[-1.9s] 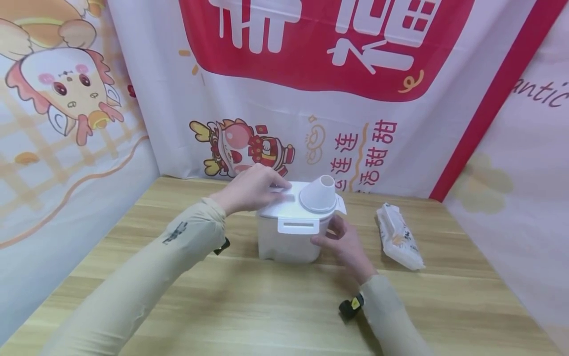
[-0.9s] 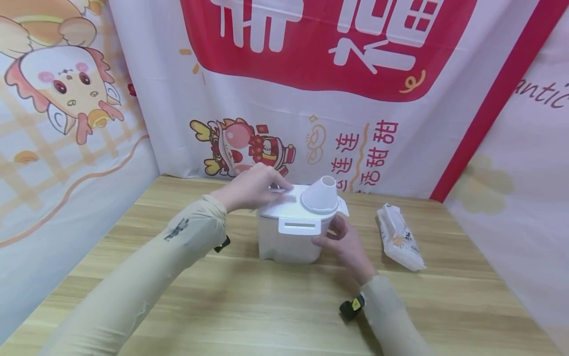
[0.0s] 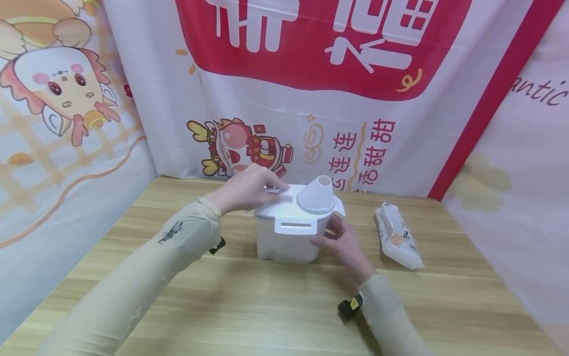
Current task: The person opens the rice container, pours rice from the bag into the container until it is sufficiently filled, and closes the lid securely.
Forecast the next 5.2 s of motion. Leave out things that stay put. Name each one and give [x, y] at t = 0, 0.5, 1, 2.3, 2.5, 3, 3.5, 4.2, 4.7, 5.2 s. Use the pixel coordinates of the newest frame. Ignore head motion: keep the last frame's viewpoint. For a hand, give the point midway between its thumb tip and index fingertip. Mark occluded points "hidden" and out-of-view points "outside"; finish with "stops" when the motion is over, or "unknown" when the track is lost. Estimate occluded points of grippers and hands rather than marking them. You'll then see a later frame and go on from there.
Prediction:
left hand: [281, 194] [284, 194] [283, 194] [282, 195] [281, 195] [282, 195] [280, 195] [278, 195] [267, 192] [251, 187]

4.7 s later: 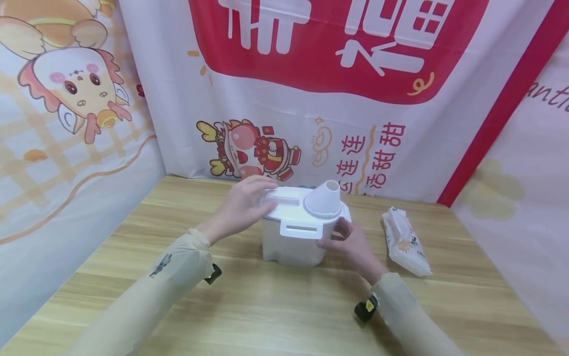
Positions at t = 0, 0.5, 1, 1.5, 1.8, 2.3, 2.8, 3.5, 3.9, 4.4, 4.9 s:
left hand: [275, 194] [259, 189] [261, 193] [259, 194] [260, 193] [253, 192] [245, 187] [251, 191] [255, 198] stops
right hand: [319, 226] [318, 227] [318, 229] [325, 224] [337, 208] [323, 204] stops

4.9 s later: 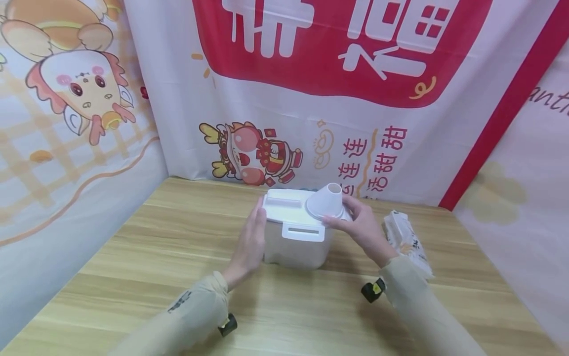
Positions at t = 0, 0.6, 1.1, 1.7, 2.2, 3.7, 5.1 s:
left hand: [259, 200] [274, 188] [295, 200] stops
right hand: [323, 205] [329, 200] [342, 206] [346, 211] [338, 215] [339, 212] [331, 218]

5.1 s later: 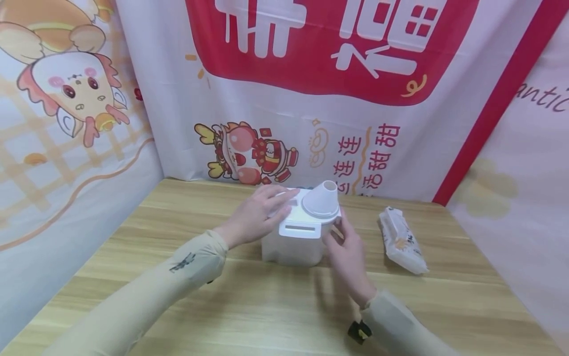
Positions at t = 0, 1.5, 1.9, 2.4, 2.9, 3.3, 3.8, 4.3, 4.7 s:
left hand: [291, 200] [274, 192] [275, 195] [279, 199] [284, 203] [290, 218] [277, 213] [270, 198] [278, 201]
right hand: [326, 215] [322, 211] [318, 201] [313, 194] [311, 187] [312, 183] [318, 197] [314, 207] [315, 209]

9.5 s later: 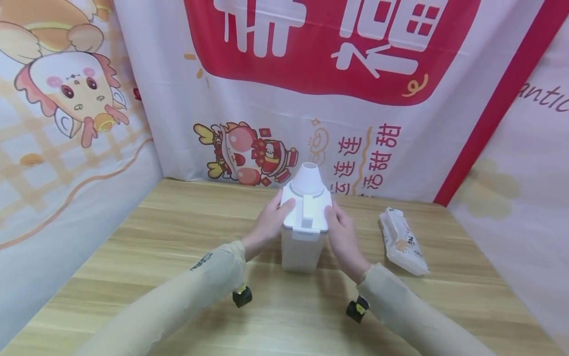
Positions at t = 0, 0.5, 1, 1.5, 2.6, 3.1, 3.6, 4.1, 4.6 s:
white rice container with spouted lid: [304, 219] [304, 219] [303, 217] [304, 218] [297, 217] [293, 210] [293, 203] stops
right hand: [325, 200] [325, 198] [321, 201] [320, 205] [308, 208] [305, 201] [305, 194] stops

